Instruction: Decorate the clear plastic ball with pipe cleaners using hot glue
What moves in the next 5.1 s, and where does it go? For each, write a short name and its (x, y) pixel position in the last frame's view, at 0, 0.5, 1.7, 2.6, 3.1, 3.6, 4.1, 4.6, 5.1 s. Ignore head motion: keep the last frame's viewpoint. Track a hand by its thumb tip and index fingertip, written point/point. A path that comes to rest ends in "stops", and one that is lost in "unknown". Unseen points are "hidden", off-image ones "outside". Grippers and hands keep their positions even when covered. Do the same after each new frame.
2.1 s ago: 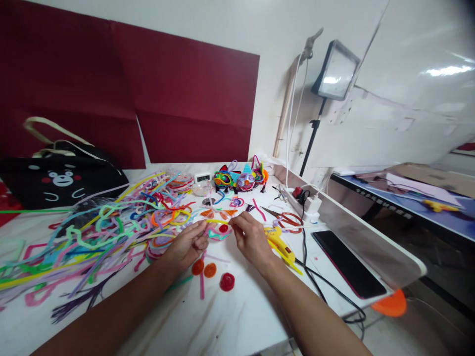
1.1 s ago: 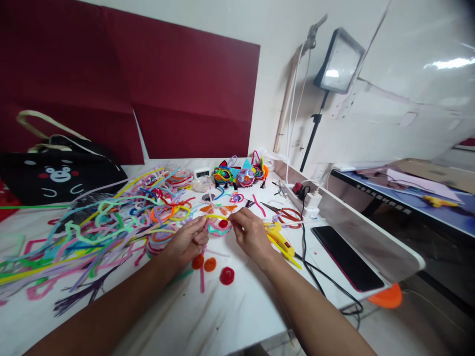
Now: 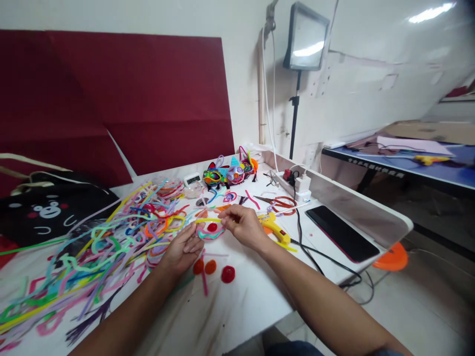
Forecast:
clear plastic ball: (209, 225) (205, 225) (198, 226) (196, 227) (199, 226) (203, 227) stops
right hand: (225, 220)/(218, 220) (227, 221)/(221, 222) (234, 223)/(226, 219) (232, 229)/(228, 222) (224, 222)/(220, 220) (225, 222)/(220, 222) stops

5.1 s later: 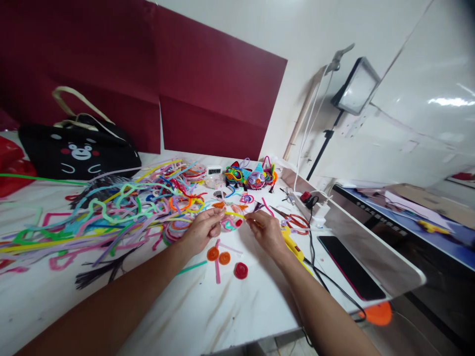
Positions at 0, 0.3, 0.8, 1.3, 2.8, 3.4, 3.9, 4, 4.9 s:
yellow pipe cleaner: (240, 216) (239, 216) (239, 217) (239, 217) (258, 227) (268, 231) (276, 239) (275, 241) (257, 226)
clear plastic ball: (232, 219) (231, 218) (231, 219) (231, 218) (234, 217) (237, 214) (239, 211) (237, 211) (232, 211)
yellow hot glue gun: (289, 239) (289, 239) (289, 239) (289, 239) (289, 239) (289, 239) (283, 230) (286, 226) (272, 196)
right hand: (251, 220)/(243, 219) (250, 221)/(243, 220) (250, 222)/(243, 221) (251, 222)/(243, 221) (264, 218)/(260, 213) (317, 245)/(312, 246) (288, 243)/(293, 244) (293, 239)/(296, 240) (272, 223)/(277, 213)

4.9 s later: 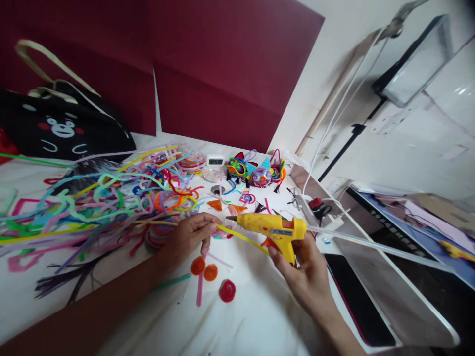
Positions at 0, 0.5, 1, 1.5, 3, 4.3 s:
yellow pipe cleaner: (252, 243) (226, 229) (221, 225) (220, 225) (250, 236) (240, 234)
yellow hot glue gun: (275, 229) (264, 242) (254, 247) (250, 248) (248, 251) (265, 235)
right hand: (270, 249)/(279, 235) (266, 260)/(269, 249) (262, 262)/(259, 246) (259, 263)/(255, 248) (256, 263)/(254, 246) (259, 252)/(268, 236)

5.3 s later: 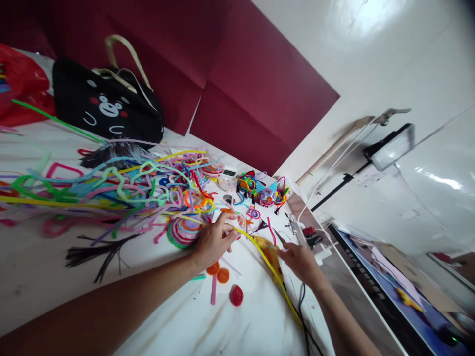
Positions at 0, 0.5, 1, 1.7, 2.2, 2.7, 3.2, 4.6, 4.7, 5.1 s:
yellow pipe cleaner: (273, 269) (267, 260) (266, 258) (272, 260) (273, 262) (273, 262) (275, 263) (255, 236) (253, 237) (251, 239)
clear plastic ball: (239, 225) (237, 225) (239, 224) (240, 225) (240, 226) (240, 225) (242, 223) (248, 227) stops
left hand: (237, 231)/(237, 222) (236, 233)/(237, 223) (236, 232)/(237, 222) (236, 231)/(235, 222) (235, 231)/(234, 222) (235, 231)/(235, 222) (237, 228)/(235, 220) (246, 230)/(240, 225) stops
right hand: (276, 247)/(280, 250) (245, 190)/(248, 175) (246, 192)/(249, 175) (249, 198)/(250, 179) (248, 199)/(249, 179) (247, 199)/(249, 177) (262, 216)/(260, 217) (264, 247)/(255, 245) (261, 248)/(253, 245) (258, 248)/(250, 246)

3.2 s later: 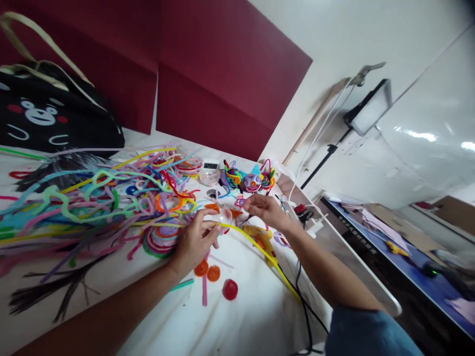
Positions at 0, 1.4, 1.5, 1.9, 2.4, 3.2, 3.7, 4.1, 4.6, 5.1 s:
yellow pipe cleaner: (263, 252) (239, 230) (237, 231) (236, 233) (234, 235) (233, 236) (235, 236) (262, 268) (259, 272) (263, 277)
left hand: (220, 225)/(217, 216) (227, 225)/(223, 220) (227, 226)/(224, 222) (230, 228)/(225, 224) stops
right hand: (244, 207)/(244, 207) (248, 239)/(239, 238) (246, 241)/(237, 239) (243, 241)/(236, 241) (242, 241)/(238, 247) (241, 241)/(238, 247) (242, 242)/(236, 239) (271, 245)/(267, 240) (266, 252)/(269, 248) (270, 243)/(272, 244)

